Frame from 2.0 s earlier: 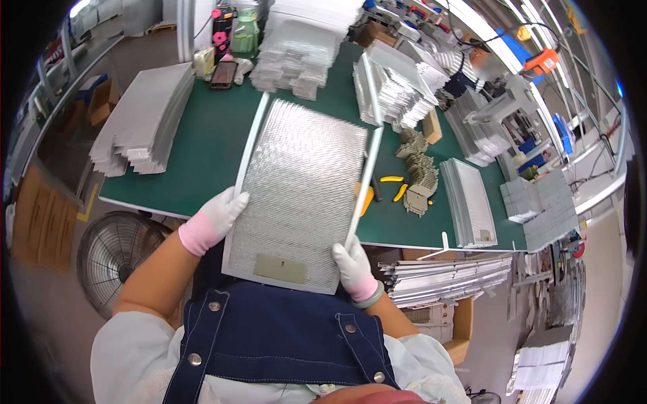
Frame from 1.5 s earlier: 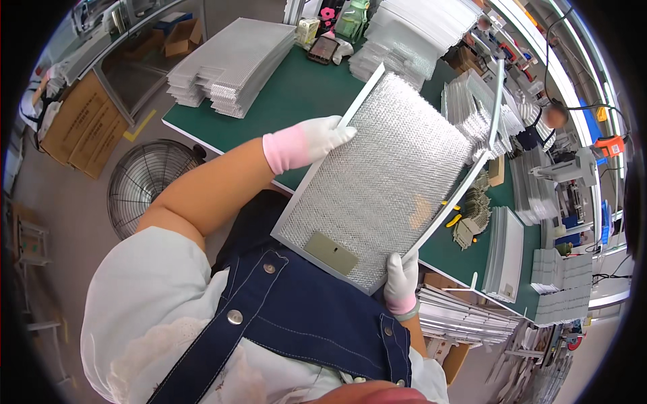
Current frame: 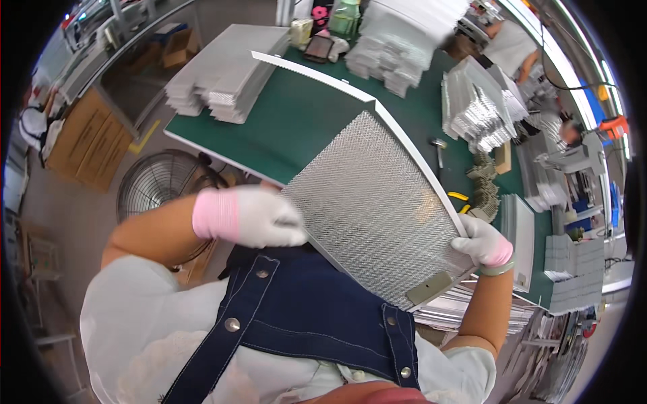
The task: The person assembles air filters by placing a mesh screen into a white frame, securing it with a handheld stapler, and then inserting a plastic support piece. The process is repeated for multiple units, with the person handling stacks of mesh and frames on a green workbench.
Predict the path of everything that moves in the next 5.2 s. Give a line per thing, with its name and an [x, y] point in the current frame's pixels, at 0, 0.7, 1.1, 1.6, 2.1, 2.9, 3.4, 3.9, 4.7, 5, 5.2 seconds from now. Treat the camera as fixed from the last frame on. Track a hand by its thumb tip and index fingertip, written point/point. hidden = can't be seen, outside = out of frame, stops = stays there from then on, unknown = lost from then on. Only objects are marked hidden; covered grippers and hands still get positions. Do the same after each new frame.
metal-framed mesh filter: [376, 207] [357, 234] [351, 237] [364, 231] [362, 231] [335, 229] [374, 216] [429, 133] [439, 144] [434, 141] [430, 132]
left hand: [303, 237]/[298, 232] [395, 191]/[385, 178] [383, 183]/[373, 170] [351, 171]/[347, 157] [350, 169]/[340, 157] [318, 164]/[312, 158] [318, 235]/[305, 225] [376, 150]/[379, 134] [345, 172]/[347, 161] [366, 152]/[375, 139] [421, 77]/[421, 70]
right hand: [451, 242]/[438, 225] [420, 204]/[433, 212] [403, 192]/[407, 193] [381, 186]/[394, 188] [361, 175]/[375, 178] [357, 177]/[373, 183] [429, 181]/[427, 190] [417, 187]/[419, 173] [399, 205]/[398, 195] [394, 209]/[395, 198] [394, 209]/[400, 191]

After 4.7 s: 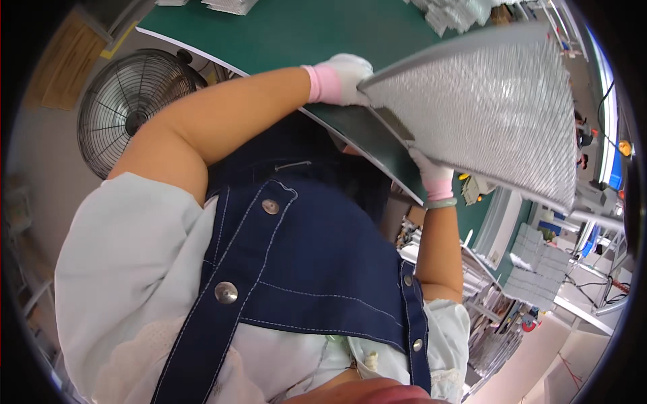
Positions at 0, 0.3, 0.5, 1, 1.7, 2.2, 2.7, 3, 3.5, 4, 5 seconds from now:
metal-framed mesh filter: [480, 111] [480, 108] [486, 101] [494, 93] [462, 93] [348, 152] [322, 152] [323, 156] [394, 115] [501, 111] [511, 109]
left hand: [367, 99]/[371, 86] [416, 93]/[425, 80] [532, 62]/[526, 50] [486, 57]/[486, 41] [515, 52]/[484, 24] [408, 143]/[411, 98] [385, 94]/[364, 80] [391, 113]/[366, 90] [395, 44]/[364, 35] [548, 55]/[534, 46] [547, 60]/[544, 47]
right hand: [412, 151]/[413, 140] [406, 153]/[411, 142] [407, 155]/[417, 137] [538, 141]/[544, 129] [452, 166]/[458, 144] [475, 188]/[486, 159] [413, 106]/[416, 110] [409, 121]/[423, 121] [432, 231]/[443, 206] [532, 143]/[540, 128] [551, 142]/[562, 128]

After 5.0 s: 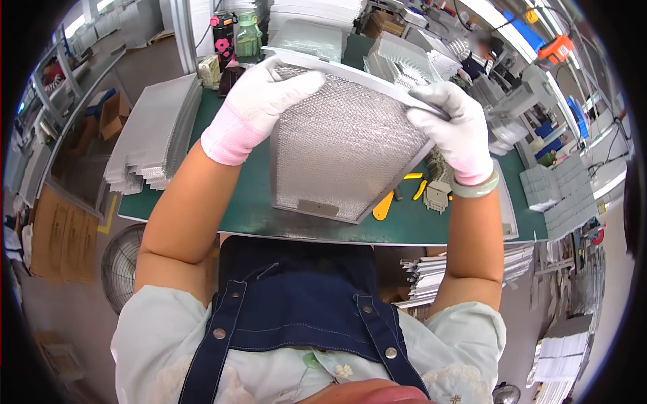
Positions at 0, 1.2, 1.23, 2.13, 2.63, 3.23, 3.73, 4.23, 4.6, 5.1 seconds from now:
metal-framed mesh filter: [342, 141] [337, 138] [336, 138] [316, 144] [311, 146] [316, 147] [316, 147] [319, 145] [311, 146] [313, 146]
left hand: [318, 82]/[323, 66] [304, 81]/[297, 46] [305, 81]/[297, 46] [297, 96]/[293, 60] [297, 100]/[290, 58] [306, 95]/[289, 54] [304, 97]/[293, 62] [307, 89]/[297, 56] [311, 94]/[300, 56] [305, 88]/[298, 59]
right hand: [408, 118]/[409, 94] [423, 116]/[428, 97] [424, 117]/[428, 97] [356, 91]/[354, 70] [347, 93]/[339, 59] [368, 95]/[368, 76] [366, 98]/[372, 79] [342, 85]/[335, 61] [336, 90]/[329, 56] [330, 83]/[318, 54]

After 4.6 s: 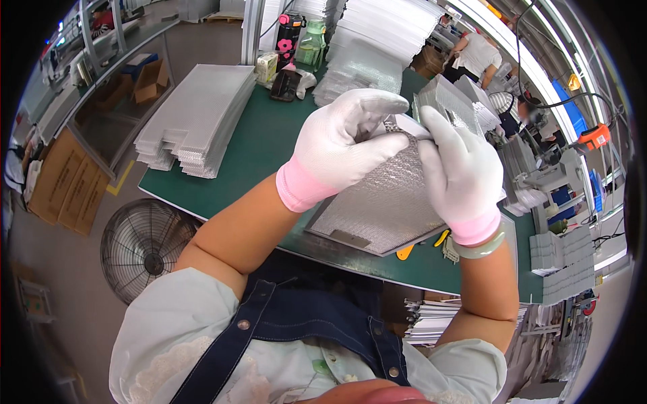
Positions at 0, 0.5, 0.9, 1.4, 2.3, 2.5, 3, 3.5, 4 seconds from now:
metal-framed mesh filter: [386, 190] [385, 189] [389, 185] [337, 235] [333, 240] [333, 242] [332, 238] [351, 221] [359, 225]
yellow plastic scraper: [405, 250] [405, 250] [405, 250] [398, 233] [348, 179] [346, 178] [339, 177] [370, 129] [387, 137]
left hand: [401, 142]/[398, 100] [394, 132]/[392, 100] [401, 109]/[407, 90] [328, 163]/[323, 152] [330, 167]/[322, 154] [329, 167]/[321, 154] [324, 167]/[321, 155] [349, 145]/[348, 129] [354, 156]/[345, 135]
right hand: [422, 144]/[426, 111] [416, 135]/[414, 103] [423, 117]/[438, 85] [395, 249]/[410, 249] [351, 196]/[356, 191] [349, 195]/[353, 189] [344, 187]/[346, 186] [374, 138]/[377, 127] [391, 149]/[395, 131]

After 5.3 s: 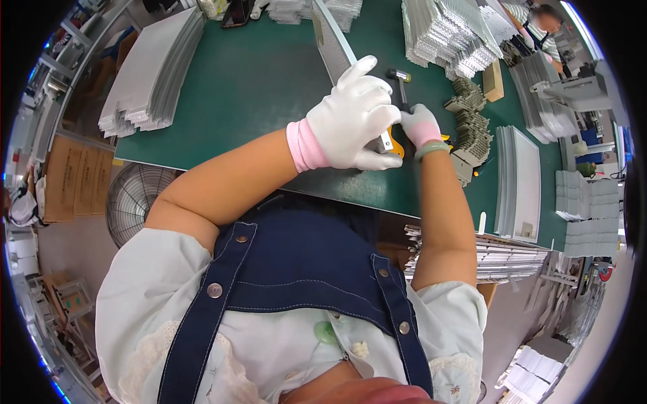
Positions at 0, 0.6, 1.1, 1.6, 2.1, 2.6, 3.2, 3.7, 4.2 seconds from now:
metal-framed mesh filter: [349, 81] [357, 76] [346, 67] [346, 67] [365, 75] [371, 117] [359, 76] [353, 76] [366, 76]
small black-handled mallet: [403, 96] [547, 172] [457, 133] [424, 152] stops
orange power screwdriver with gray screw feeder: hidden [590, 86] [590, 86] hidden [529, 8] [528, 39] [531, 73] [484, 53] [488, 55]
left hand: [390, 160]/[393, 122] [409, 163]/[411, 121] [396, 163]/[393, 121] [391, 161]/[400, 127] [402, 144]/[421, 120] [408, 148]/[410, 119] [417, 152]/[433, 123] [422, 153]/[430, 119] [429, 150]/[432, 116]
right hand: [400, 110]/[412, 111] [515, 187]/[528, 160] [458, 170]/[463, 145] [594, 90]/[598, 78] unknown

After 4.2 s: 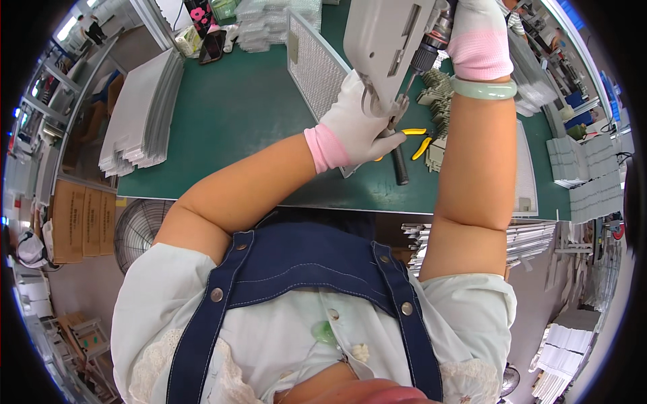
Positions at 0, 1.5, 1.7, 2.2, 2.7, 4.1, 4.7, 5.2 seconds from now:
metal-framed mesh filter: [328, 86] [271, 163] [304, 126] [377, 262] [383, 256] [388, 224] [386, 219] [384, 218]
orange power screwdriver with gray screw feeder: [409, 35] [565, 140] [554, 130] [436, 167] [439, 161] hidden [476, 150] [511, 165]
left hand: [399, 143]/[396, 110] [240, 112]/[227, 104] [274, 67]/[265, 41] [340, 258]/[345, 250] [349, 252]/[361, 245] [385, 202]/[377, 186] [388, 196]/[389, 184] [387, 197]/[378, 183]
right hand: outside [564, 55]/[554, 51] [556, 61]/[555, 68] [489, 72]/[495, 68] [495, 75]/[500, 67] unknown

